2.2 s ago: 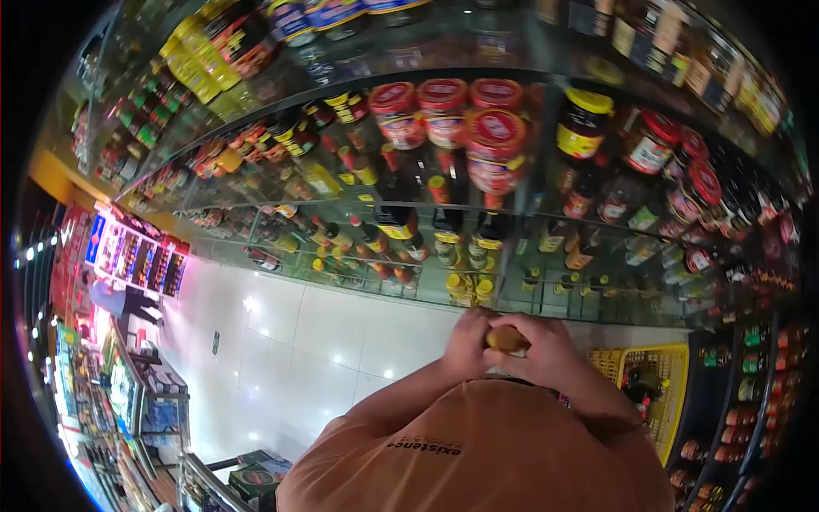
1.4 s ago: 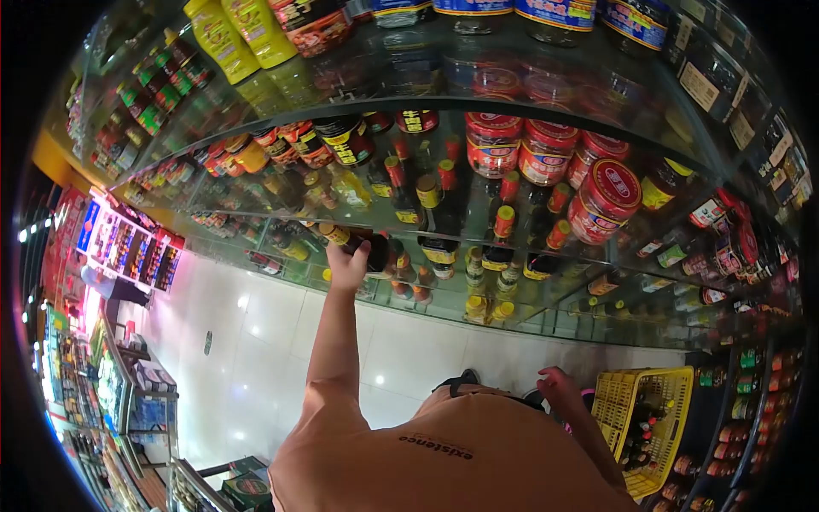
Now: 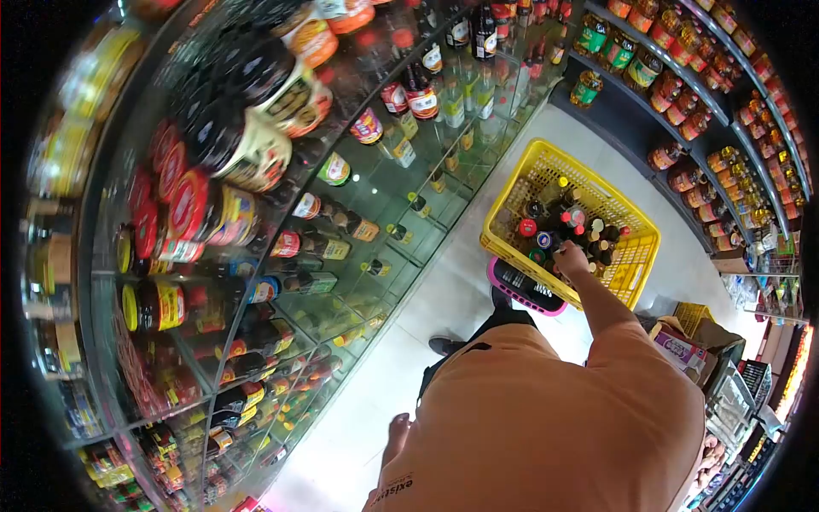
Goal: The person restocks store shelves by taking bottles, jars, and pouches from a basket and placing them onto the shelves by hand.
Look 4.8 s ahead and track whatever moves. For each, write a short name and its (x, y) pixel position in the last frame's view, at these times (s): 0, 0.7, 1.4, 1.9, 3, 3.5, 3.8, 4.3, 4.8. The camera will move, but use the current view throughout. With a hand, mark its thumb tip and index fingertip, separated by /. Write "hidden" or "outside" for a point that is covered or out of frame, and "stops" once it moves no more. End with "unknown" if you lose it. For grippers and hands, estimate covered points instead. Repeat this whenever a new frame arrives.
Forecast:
dark sauce bottle with yellow label: (563, 256) (567, 259) (576, 251) (450, 343) (432, 405) (420, 432) (412, 441) (447, 487) (459, 502)
red-capped soy sauce bottle with colorful label: hidden hidden hidden (576, 266) (586, 257) (591, 223) (521, 298) (489, 343) (421, 399)
left hand: (408, 417)/(409, 415) (429, 374)/(426, 373) (569, 277)/(554, 238) (458, 339)/(446, 329) (433, 397)/(431, 397) (418, 425)/(419, 424) (402, 441)/(407, 434) (437, 487)/(444, 483) (447, 505)/(457, 497)
right hand: (554, 255)/(560, 252) (574, 257)/(577, 253) (596, 227)/(590, 225) (576, 278)/(576, 265) (611, 248)/(612, 243) (600, 182)/(604, 182) (486, 270)/(487, 267) (466, 350)/(467, 344) (396, 409)/(397, 402)

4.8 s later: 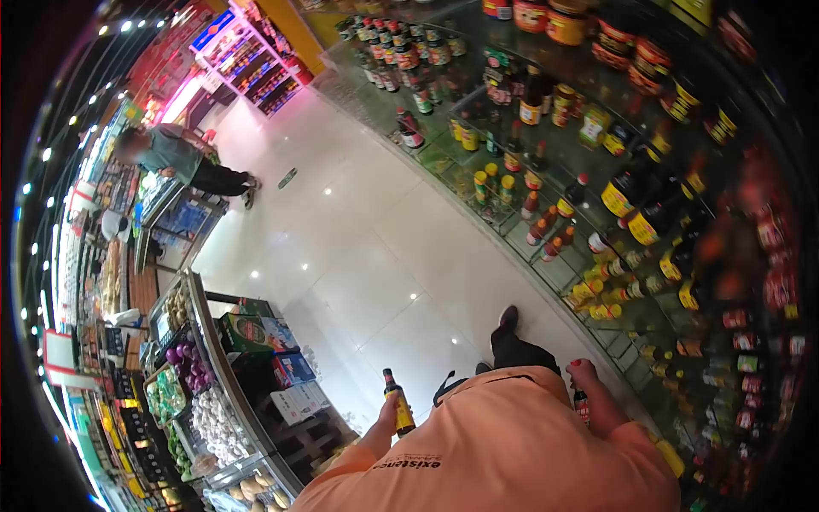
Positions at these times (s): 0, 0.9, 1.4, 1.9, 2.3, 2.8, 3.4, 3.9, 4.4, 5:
dark sauce bottle with yellow label: (398, 404) (370, 206) (394, 118) (426, 102) (435, 99) (442, 102) (442, 102) (442, 102) (442, 102) hidden
red-capped soy sauce bottle with colorful label: (581, 402) (534, 315) (501, 262) (459, 303) (443, 284) (453, 187) (388, 88) (392, 56) (412, 41) (416, 44)
left hand: (395, 392)/(403, 401) (373, 203)/(367, 198) (395, 127)/(395, 112) (426, 111)/(429, 100) (442, 107)/(443, 98) (437, 114)/(440, 99) (378, 105)/(392, 88) (394, 66)/(392, 49) (418, 51)/(410, 39) (423, 57)/(406, 41)
right hand: (568, 370)/(570, 369) (534, 258)/(538, 259) (498, 244)/(498, 245) (461, 286)/(461, 290) (457, 270)/(454, 272) (473, 173)/(473, 179) (407, 71)/(411, 74) (385, 75)/(403, 63) (422, 158)/(428, 161) (447, 243)/(449, 245)

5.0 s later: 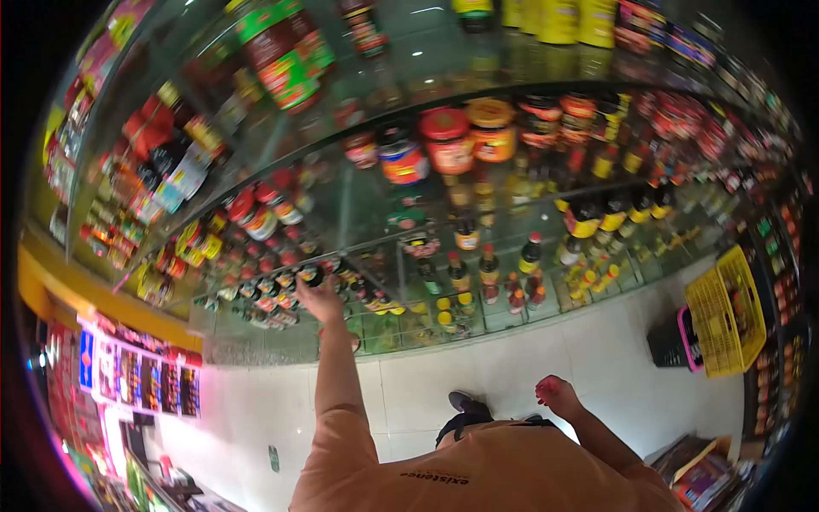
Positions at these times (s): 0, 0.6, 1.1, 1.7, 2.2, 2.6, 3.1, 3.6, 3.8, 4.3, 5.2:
amber bottle with gold cap and white label: hidden hidden hidden hidden (746, 331) (733, 336) (755, 322) (770, 286) (739, 276) (732, 274) (720, 318)
red-capped dark bottle with cream label: hidden hidden hidden hidden hidden hidden hidden hidden (755, 328) (723, 349) (775, 298)
left hand: (329, 278)/(299, 276) (501, 428)/(502, 428) (586, 335)/(582, 336) (607, 303)/(603, 306) (648, 314)/(645, 316) (666, 333)/(659, 338) (711, 285)/(707, 283) (771, 294)/(768, 289) (750, 271)/(746, 276) (736, 254)/(739, 266) (733, 305)/(727, 300)
right hand: (538, 391)/(537, 390) (617, 455)/(616, 455) (641, 437)/(639, 438) (706, 380)/(704, 381) (753, 325)/(753, 326) (738, 332)/(739, 330) (762, 319)/(762, 320) (787, 285)/(785, 283) (757, 324)/(756, 323) (721, 353)/(721, 349) (782, 293)/(782, 290)

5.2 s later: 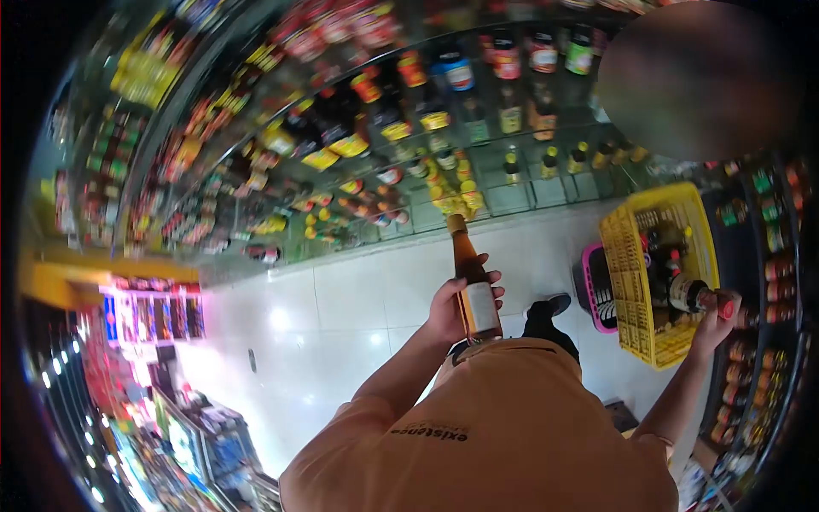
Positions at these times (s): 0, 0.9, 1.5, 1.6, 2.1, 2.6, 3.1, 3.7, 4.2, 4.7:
amber bottle with gold cap and white label: (473, 284) (300, 287) (233, 222) (229, 213) (227, 189) (237, 184) (249, 188) stops
red-capped dark bottle with cream label: (694, 296) (522, 282) (454, 241) (437, 245) (404, 280) (375, 289) (297, 285) (226, 299) (187, 288) (160, 268)
left hand: (457, 274)/(485, 260) (276, 278)/(286, 270) (223, 216)/(220, 213) (220, 206)/(216, 203) (226, 191)/(220, 181) (240, 193)/(236, 185) (263, 264)/(267, 263) (233, 315)/(232, 288) (192, 296)/(190, 285) (165, 267)/(161, 267)
right hand: (714, 296)/(716, 289) (507, 286)/(508, 280) (440, 242)/(446, 241) (431, 247)/(435, 247) (401, 276)/(404, 279) (384, 260)/(386, 263) (315, 256)/(317, 264) (225, 283)/(229, 284) (184, 289)/(184, 278) (294, 272)/(299, 270)

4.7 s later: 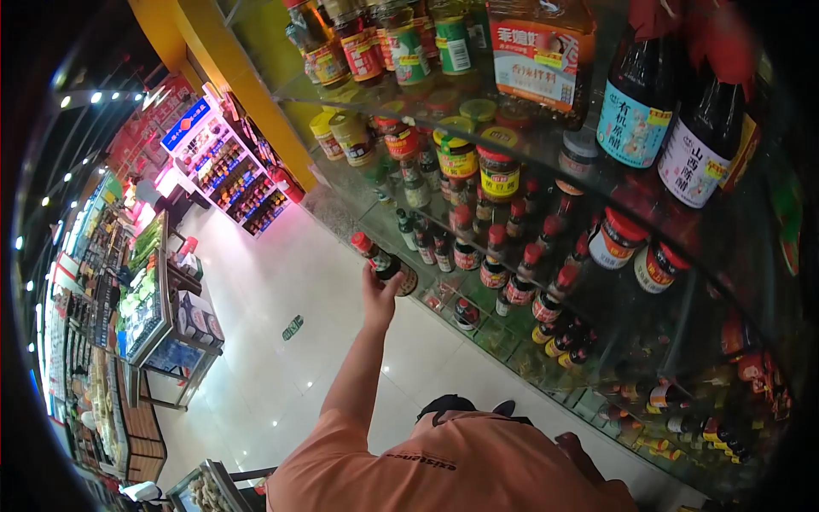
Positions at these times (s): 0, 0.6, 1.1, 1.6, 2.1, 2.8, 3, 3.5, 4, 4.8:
red-capped dark bottle with cream label: (386, 266) (386, 198) (391, 190) (393, 195) (400, 208) hidden hidden hidden hidden hidden
left hand: (401, 275)/(381, 256) (395, 206)/(384, 193) (401, 201)/(393, 183) (406, 219)/(388, 203) (469, 389)/(466, 387) (576, 455)/(570, 453) (605, 459)/(599, 457) (639, 476)/(635, 474) outside (686, 501)/(682, 500)
right hand: (552, 440)/(554, 438) (544, 433)/(544, 434) (507, 438)/(509, 440) (502, 457)/(501, 458) outside outside outside outside outside unknown

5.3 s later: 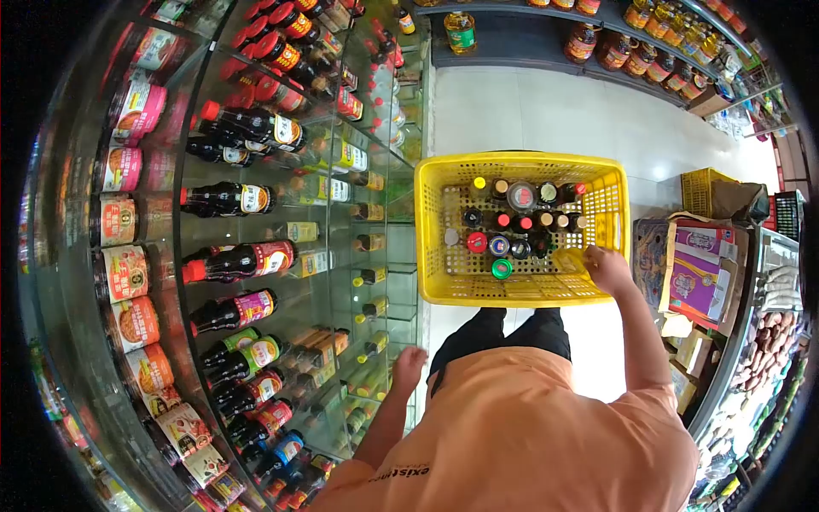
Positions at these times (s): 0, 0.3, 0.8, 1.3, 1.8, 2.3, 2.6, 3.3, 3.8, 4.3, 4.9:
clear bottle of yellow oil: (573, 261) (555, 300) (495, 376) (508, 416) (498, 418) (474, 459) (454, 484) (434, 509) (436, 507) (427, 508) outside
dark bottle with orange label and tan cap: (576, 223) (576, 223) (577, 224) (584, 225) (602, 247) (568, 330) (503, 389) (383, 409) (347, 362) (338, 349) (350, 357)
left hand: (423, 354)/(423, 353) (542, 318)/(527, 274) (503, 372)/(492, 364) (512, 411)/(503, 405) (501, 417)/(494, 407) (471, 459)/(468, 447) (451, 486)/(451, 474) (427, 511)/(430, 504) outside/(430, 502) outside/(421, 503) outside
right hand: (591, 263)/(589, 258) (588, 303)/(579, 300) (582, 240)/(588, 212) (594, 230)/(595, 216) (632, 252)/(625, 234) (609, 314)/(577, 311) (468, 408)/(467, 396) (373, 437)/(367, 425) (336, 386)/(333, 375) (326, 371)/(324, 353) (330, 375)/(322, 359)

